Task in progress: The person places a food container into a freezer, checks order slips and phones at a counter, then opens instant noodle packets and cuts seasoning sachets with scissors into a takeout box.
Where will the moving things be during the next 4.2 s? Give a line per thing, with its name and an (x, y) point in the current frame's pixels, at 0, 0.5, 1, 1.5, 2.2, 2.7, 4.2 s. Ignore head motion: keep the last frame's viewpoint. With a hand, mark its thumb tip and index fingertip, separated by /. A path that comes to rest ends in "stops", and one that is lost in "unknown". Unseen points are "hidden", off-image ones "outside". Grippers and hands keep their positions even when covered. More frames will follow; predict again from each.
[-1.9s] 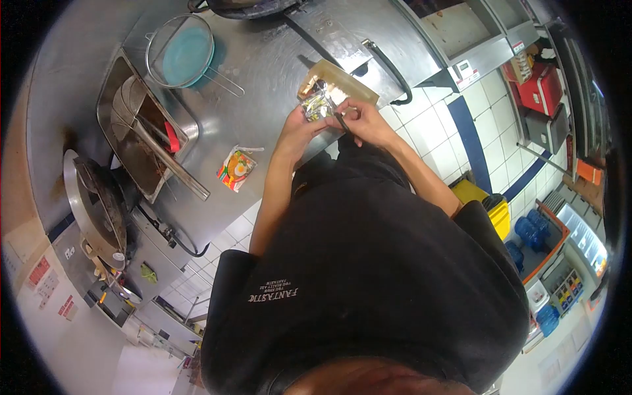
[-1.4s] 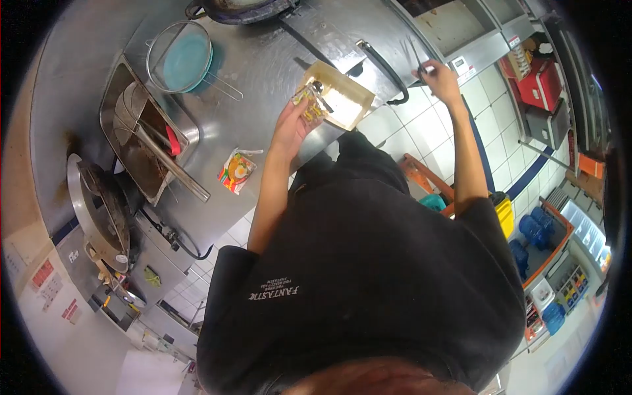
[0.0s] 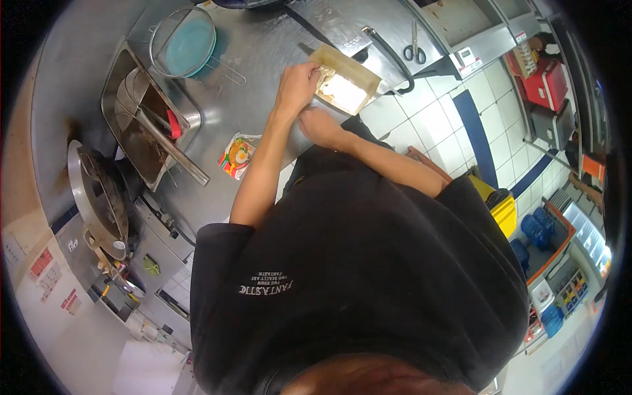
black-handled scissors: (415, 47) (415, 47) (415, 47) (415, 47) (415, 47) (418, 47) (348, 116)
foil seasoning sachet: (320, 74) (324, 79) (322, 85) (321, 89) (325, 87) (318, 80) (315, 91)
left hand: (319, 72)/(316, 65) (323, 82)/(325, 70) (322, 85)/(322, 73) (324, 90)/(320, 84) (323, 85)/(315, 82) (321, 86)/(318, 79) (331, 101)/(326, 91)
right hand: (302, 125)/(307, 125) (332, 79)/(332, 73) (334, 82)/(331, 74) (375, 62)/(376, 62) (375, 57)/(377, 62) (422, 56)/(427, 51) (339, 117)/(345, 118)

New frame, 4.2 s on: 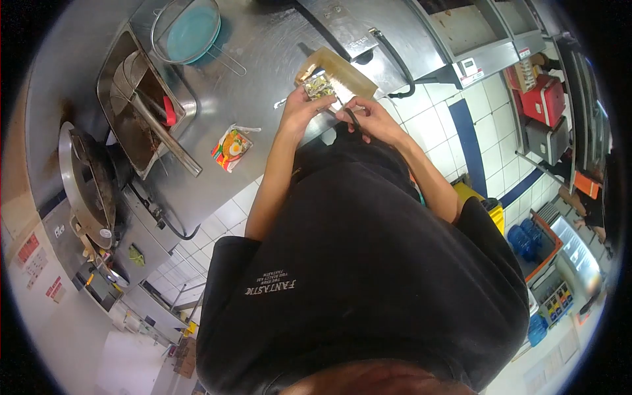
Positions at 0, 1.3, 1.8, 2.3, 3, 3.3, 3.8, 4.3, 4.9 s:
black-handled scissors: (350, 115) (352, 121) (351, 121) (349, 122) (348, 115) (347, 112) (348, 120) (425, 60) (407, 47)
foil seasoning sachet: (318, 87) (320, 89) (323, 94) (322, 97) (326, 101) (326, 99) (321, 95) (328, 90) (316, 82)
left hand: (334, 99)/(328, 88) (337, 102)/(329, 88) (337, 105)/(332, 93) (337, 109)/(333, 97) (339, 114)/(335, 99) (337, 115)/(335, 99) (334, 108)/(330, 91) (322, 84)/(325, 84) (317, 75)/(321, 76)
right hand: (341, 115)/(347, 117) (343, 122)/(348, 122) (341, 124)/(348, 123) (339, 126)/(346, 124) (336, 117)/(345, 117) (335, 115)/(345, 116) (341, 126)/(353, 122) (424, 67)/(432, 64) (411, 103)/(408, 107)

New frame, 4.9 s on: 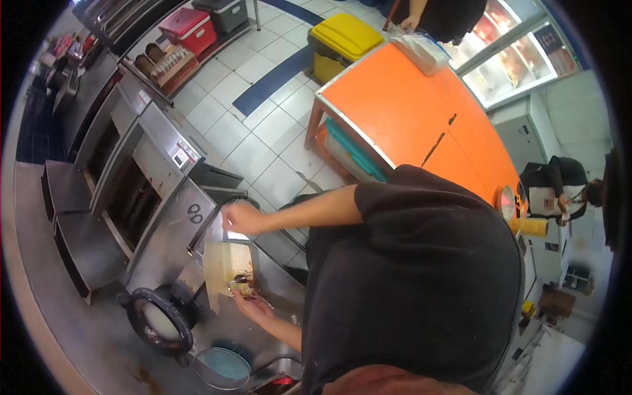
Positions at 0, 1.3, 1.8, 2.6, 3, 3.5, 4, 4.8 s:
foil seasoning sachet: (240, 287) (232, 275) (237, 280) (222, 277) (234, 278) (233, 276) (233, 273) (229, 277)
left hand: (233, 291)/(235, 283) (230, 282)/(227, 283) (231, 285)/(228, 283) (228, 284)/(225, 283) (232, 283)/(226, 282) (233, 276)/(229, 275) (231, 277)/(228, 278) (228, 271)/(227, 275)
right hand: (223, 227)/(228, 225) (226, 260)/(226, 260) (232, 274)/(231, 273) (221, 273)/(218, 272) (226, 270)/(226, 268) (227, 271)/(224, 271) (227, 265)/(225, 264) (229, 271)/(227, 269)

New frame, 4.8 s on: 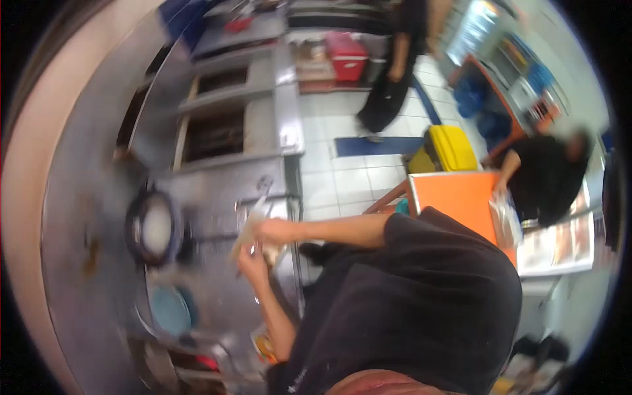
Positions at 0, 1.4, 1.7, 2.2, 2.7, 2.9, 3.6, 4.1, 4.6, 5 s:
foil seasoning sachet: (256, 245) (258, 240) (256, 241) (267, 253) (364, 148) (407, 125) (438, 133) (455, 133) hidden hidden
yellow trash bin lid: (452, 148) (452, 148) (452, 148) (452, 148) (452, 148) (452, 148) (457, 145) (479, 126) (467, 144) (471, 135)
thin foil strip: hidden (251, 286) (245, 289) (277, 280) hidden hidden hidden hidden hidden hidden
left hand: (260, 240)/(254, 243) (254, 291)/(247, 286) (251, 291)/(249, 289) (274, 282)/(272, 277) (365, 157)/(366, 156) (403, 129)/(405, 131) (450, 126)/(448, 123) (484, 123)/(483, 119) (459, 126)/(456, 125) (418, 150)/(426, 165)
right hand: (261, 240)/(260, 239) (265, 231)/(263, 228) (265, 236)/(265, 233) (282, 255)/(279, 257) (375, 158)/(369, 160) (412, 132)/(408, 134) (438, 135)/(436, 137) (451, 133)/(451, 133) (422, 127)/(419, 129) (425, 166)/(429, 164)

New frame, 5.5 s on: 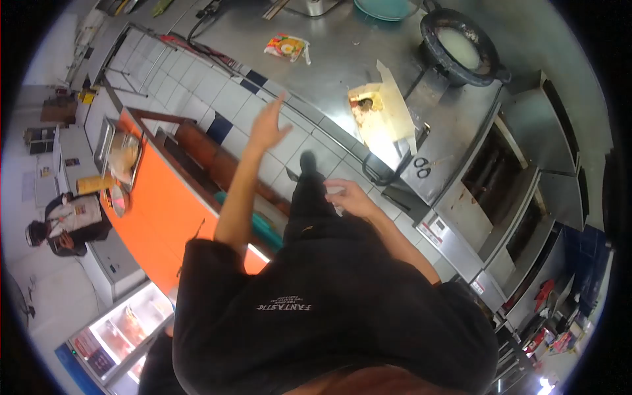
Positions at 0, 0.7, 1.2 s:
instant noodle packet: (286, 47) (305, 60) (316, 65)
left hand: (290, 126)/(282, 92) (298, 67)/(304, 43) (309, 71)/(323, 46)
right hand: (327, 190)/(325, 192) (307, 50)/(312, 49) (315, 53)/(326, 58)

